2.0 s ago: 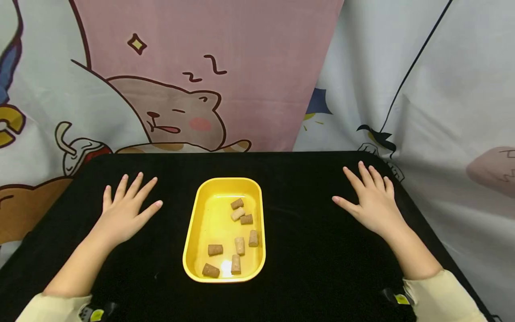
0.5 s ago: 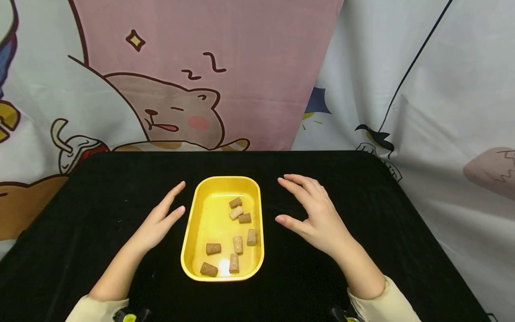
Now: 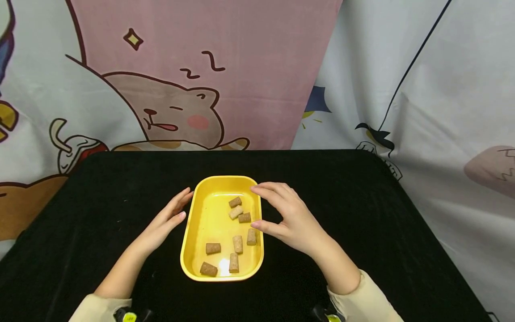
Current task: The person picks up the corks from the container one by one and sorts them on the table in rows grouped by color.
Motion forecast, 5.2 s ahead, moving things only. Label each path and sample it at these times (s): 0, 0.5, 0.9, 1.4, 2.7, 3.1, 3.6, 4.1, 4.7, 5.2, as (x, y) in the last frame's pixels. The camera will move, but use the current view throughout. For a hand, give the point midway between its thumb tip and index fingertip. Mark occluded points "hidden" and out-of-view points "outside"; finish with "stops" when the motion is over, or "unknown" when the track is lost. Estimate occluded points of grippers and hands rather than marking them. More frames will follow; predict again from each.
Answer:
brown cork: (213, 249) (213, 249) (213, 249) (213, 249) (212, 248) (213, 246) (216, 235) (225, 225) (247, 208) (270, 193)
right hand: (256, 207) (236, 219) (223, 228) (217, 239) (217, 252) (217, 249) (220, 238) (229, 228) (253, 211) (276, 196)

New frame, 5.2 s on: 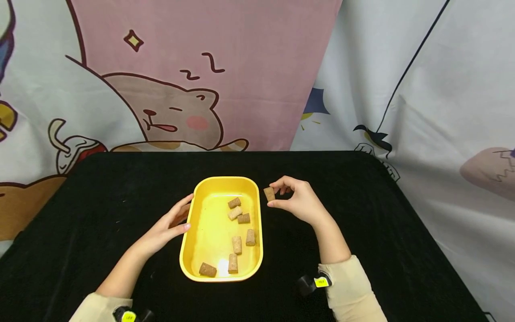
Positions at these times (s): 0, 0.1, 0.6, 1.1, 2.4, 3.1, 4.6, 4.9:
right hand: (275, 196) (278, 196) (280, 201) (282, 204) (275, 186) (235, 221) (212, 271) (212, 274)

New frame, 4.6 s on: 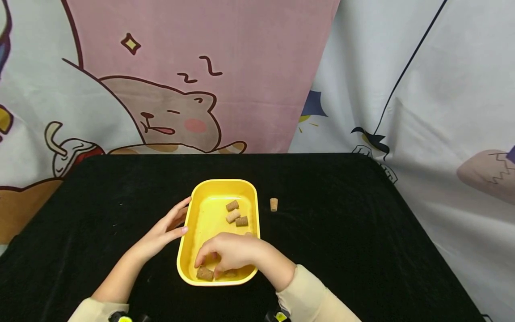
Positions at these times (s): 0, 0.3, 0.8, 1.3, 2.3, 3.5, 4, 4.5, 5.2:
brown cork: (205, 274) (205, 274) (205, 267) (215, 244) (265, 204) (288, 203) stops
right hand: (209, 274) (209, 277) (209, 268) (221, 247) (272, 207) (295, 204) (294, 207) (294, 207) (279, 197)

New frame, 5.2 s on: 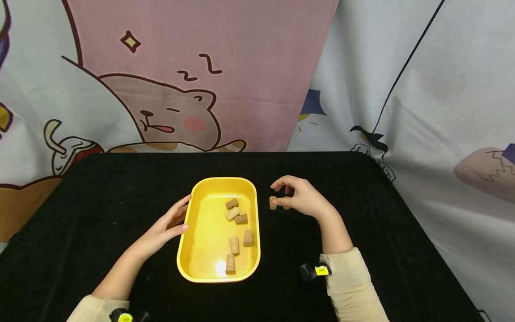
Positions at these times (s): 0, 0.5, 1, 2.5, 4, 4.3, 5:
brown cork: (241, 219) (241, 219) (241, 219) (240, 219) (241, 211) (246, 209) (268, 205)
right hand: (278, 195) (260, 202) (249, 211) (246, 219) (248, 211) (252, 210) (275, 206)

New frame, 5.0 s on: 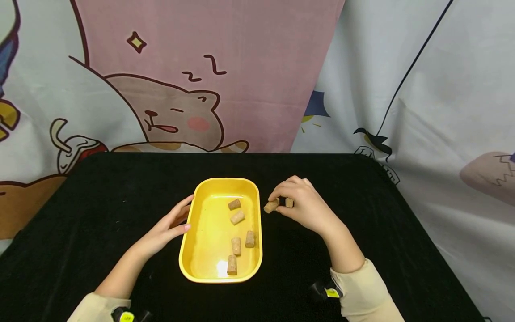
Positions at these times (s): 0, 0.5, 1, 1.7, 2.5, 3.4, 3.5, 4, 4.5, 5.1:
brown cork: (271, 206) (288, 198) (302, 195) (305, 199) (302, 206) stops
right hand: (278, 207) (297, 199) (310, 195) (312, 199) (309, 205) (311, 200) (309, 199) (294, 196) (274, 199) (252, 198)

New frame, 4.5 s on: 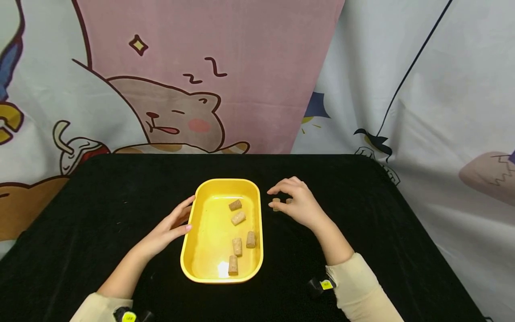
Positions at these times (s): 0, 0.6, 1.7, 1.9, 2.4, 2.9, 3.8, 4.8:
brown cork: (235, 205) (235, 205) (235, 205) (235, 206) (234, 205) (234, 201) (245, 199) (278, 202)
right hand: (274, 200) (253, 198) (241, 203) (241, 204) (238, 202) (237, 200) (251, 199) (285, 201)

